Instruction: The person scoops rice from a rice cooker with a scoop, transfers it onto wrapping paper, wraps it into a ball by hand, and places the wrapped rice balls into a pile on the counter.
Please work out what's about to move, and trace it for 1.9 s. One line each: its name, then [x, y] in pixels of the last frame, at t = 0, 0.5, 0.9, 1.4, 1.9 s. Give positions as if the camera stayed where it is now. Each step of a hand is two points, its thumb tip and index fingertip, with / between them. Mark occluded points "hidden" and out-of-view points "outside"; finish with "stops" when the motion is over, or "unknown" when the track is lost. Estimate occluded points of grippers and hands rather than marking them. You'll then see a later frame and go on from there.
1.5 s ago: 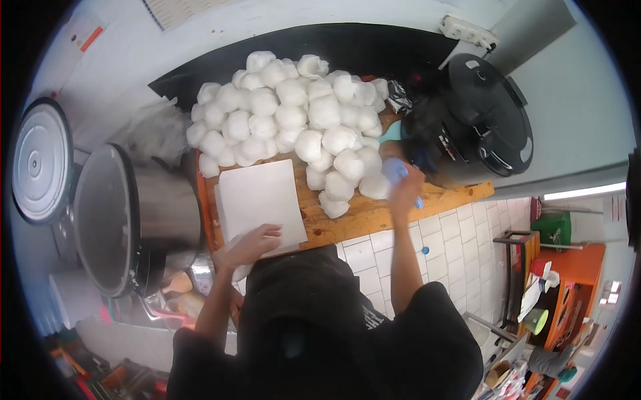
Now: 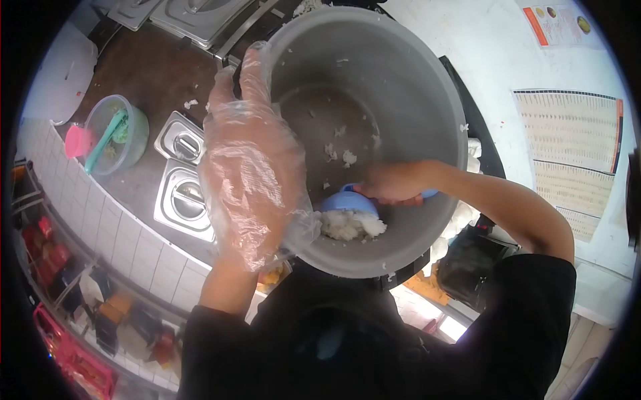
blue plastic rice scoop: [353, 203] [362, 189] [365, 145] [378, 136] [338, 196]
clump of white rice: [351, 225] [356, 209] [338, 196] [330, 194] hidden
left hand: [268, 125]/[257, 86] [273, 129]/[263, 95] [274, 130]/[266, 102] [277, 131]/[271, 110] [282, 132]/[276, 114]
right hand: [357, 189]/[394, 201] [364, 163]/[391, 163] [381, 146]/[390, 148] [388, 142]/[398, 145] [309, 173]/[323, 195]

